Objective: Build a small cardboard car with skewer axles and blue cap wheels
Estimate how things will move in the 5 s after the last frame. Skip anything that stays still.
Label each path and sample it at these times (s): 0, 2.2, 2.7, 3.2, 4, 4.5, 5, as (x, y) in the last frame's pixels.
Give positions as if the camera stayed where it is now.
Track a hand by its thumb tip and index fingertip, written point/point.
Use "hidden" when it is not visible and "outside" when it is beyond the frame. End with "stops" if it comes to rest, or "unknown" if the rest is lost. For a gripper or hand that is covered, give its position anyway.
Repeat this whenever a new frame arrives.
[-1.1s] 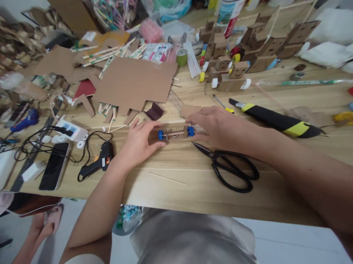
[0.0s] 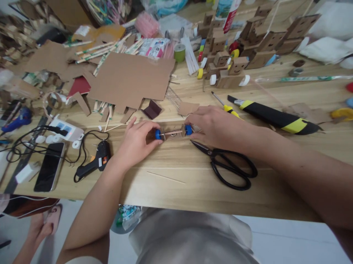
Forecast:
cardboard chassis with skewer axle and blue cap wheels: (173, 133) (168, 136) (168, 136) (168, 136) (173, 132) (180, 132) (182, 131)
black hot glue gun: (99, 158) (101, 158) (88, 171) (224, 177) (244, 122) (233, 126) (237, 126)
left hand: (155, 139)/(159, 131) (92, 170)/(94, 165) (82, 188)/(78, 181) (199, 197)/(197, 185) (161, 131)/(164, 132) (175, 131)/(175, 136) (177, 128)/(176, 136)

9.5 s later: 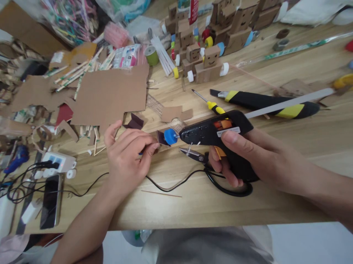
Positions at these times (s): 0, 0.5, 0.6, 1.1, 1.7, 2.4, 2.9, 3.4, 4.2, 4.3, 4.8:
cardboard chassis with skewer axle and blue cap wheels: (161, 139) (160, 138) (160, 138) (160, 137) (157, 138) (157, 140) (152, 135) (154, 136) (150, 148) stops
black hot glue gun: (224, 135) (225, 136) (226, 136) (235, 122) (229, 131) (231, 137) (232, 130) (231, 132) stops
left hand: (154, 139)/(154, 150) (154, 139)/(155, 149) (154, 139)/(155, 149) (151, 136)/(157, 144) (152, 136)/(155, 143) (151, 138)/(154, 145) (147, 131)/(151, 139) (149, 135)/(153, 143) (141, 138)/(150, 144) (147, 141)/(153, 146) (151, 146)/(149, 149)
right hand: (220, 130)/(220, 171) (221, 132)/(222, 174) (225, 129)/(224, 175) (238, 108)/(221, 145) (231, 120)/(215, 155) (230, 133)/(211, 159) (236, 117)/(216, 152) (235, 121)/(216, 156) (241, 121)/(218, 155) (240, 121)/(217, 155) (232, 120)/(212, 153)

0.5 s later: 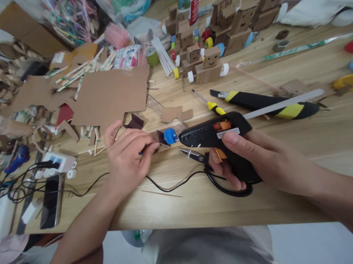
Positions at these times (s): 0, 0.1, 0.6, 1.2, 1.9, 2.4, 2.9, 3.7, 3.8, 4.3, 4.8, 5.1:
cardboard chassis with skewer axle and blue cap wheels: (160, 139) (160, 138) (160, 137) (158, 139) (158, 140) (153, 135) (154, 136) (151, 148) (151, 149) (152, 148) (159, 148) (157, 139)
black hot glue gun: (224, 136) (226, 136) (235, 123) (229, 132) (231, 137) (232, 130) (231, 132) (230, 132) (229, 133) (229, 133) (229, 135) (228, 145)
left hand: (154, 139)/(155, 149) (155, 139)/(155, 149) (151, 136)/(157, 144) (152, 136)/(155, 143) (151, 138)/(155, 145) (147, 132)/(152, 139) (150, 136)/(153, 143) (141, 138)/(150, 144) (147, 141)/(154, 146) (151, 146)/(149, 149) (152, 142)/(156, 145) (146, 131)/(151, 139)
right hand: (221, 132)/(222, 174) (225, 130)/(224, 175) (238, 108)/(221, 145) (231, 120)/(215, 155) (229, 133)/(211, 159) (236, 117)/(216, 152) (234, 121)/(216, 156) (241, 121)/(218, 155) (240, 122)/(217, 155) (232, 120)/(212, 153) (236, 126)/(212, 157) (229, 141)/(214, 166)

